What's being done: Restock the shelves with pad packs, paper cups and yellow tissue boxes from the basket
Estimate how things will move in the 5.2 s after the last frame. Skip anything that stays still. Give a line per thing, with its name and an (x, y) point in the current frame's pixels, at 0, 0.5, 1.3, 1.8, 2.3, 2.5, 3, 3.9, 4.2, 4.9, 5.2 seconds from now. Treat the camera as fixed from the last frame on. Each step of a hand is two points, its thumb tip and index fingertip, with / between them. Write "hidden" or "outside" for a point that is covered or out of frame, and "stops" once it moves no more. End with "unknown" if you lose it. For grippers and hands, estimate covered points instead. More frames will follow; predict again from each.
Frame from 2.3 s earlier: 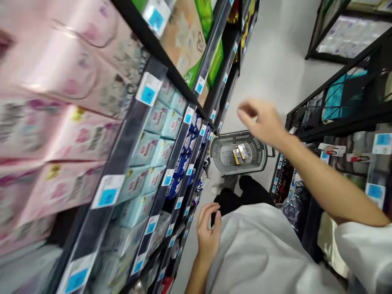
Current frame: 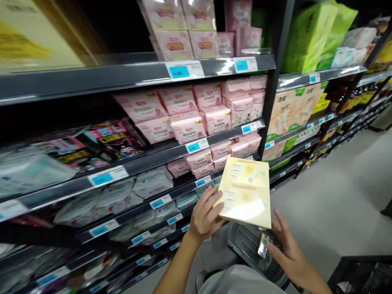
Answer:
yellow tissue box twin pack: (246, 192) (197, 195) hidden hidden (225, 163) (203, 117) outside (119, 8) (105, 4) (112, 18) (110, 16)
left hand: (227, 214)/(227, 208) (144, 200)/(153, 188) unknown
right hand: (269, 239)/(269, 210) (231, 216)/(236, 196) unknown

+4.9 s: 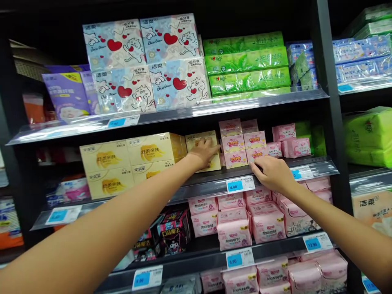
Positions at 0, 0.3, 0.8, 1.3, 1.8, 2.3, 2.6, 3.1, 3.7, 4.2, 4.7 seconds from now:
left hand: (208, 165)/(219, 146) (214, 164)/(220, 148) (215, 164)/(219, 151) (215, 165)/(214, 158) (210, 158)/(212, 143) (200, 157)/(204, 136) (200, 157)/(204, 135) (211, 149)/(206, 135) (208, 147)/(209, 133) (207, 148)/(211, 134) (206, 146)/(213, 133)

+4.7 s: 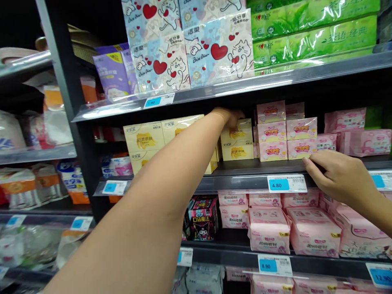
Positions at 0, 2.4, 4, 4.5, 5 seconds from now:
left hand: (237, 134)/(245, 120) (244, 140)/(245, 121) unknown
right hand: (305, 161)/(315, 171) (307, 161)/(316, 174) (305, 160)/(313, 174) (302, 161)/(316, 172) (277, 158)/(277, 154)

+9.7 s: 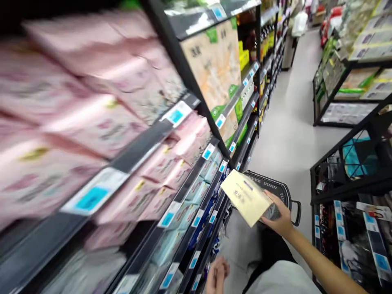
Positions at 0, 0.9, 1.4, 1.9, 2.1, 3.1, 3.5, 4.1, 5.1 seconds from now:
yellow tissue box twin pack: (248, 198) outside hidden hidden hidden hidden hidden hidden hidden
right hand: (260, 211)/(265, 197) outside outside outside unknown

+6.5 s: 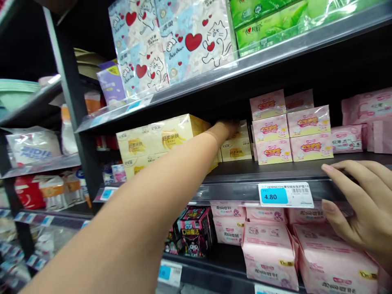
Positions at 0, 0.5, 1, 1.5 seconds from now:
right hand: (317, 197)/(325, 163) (320, 189)/(323, 162) (180, 164)/(205, 142) (173, 151)/(191, 142)

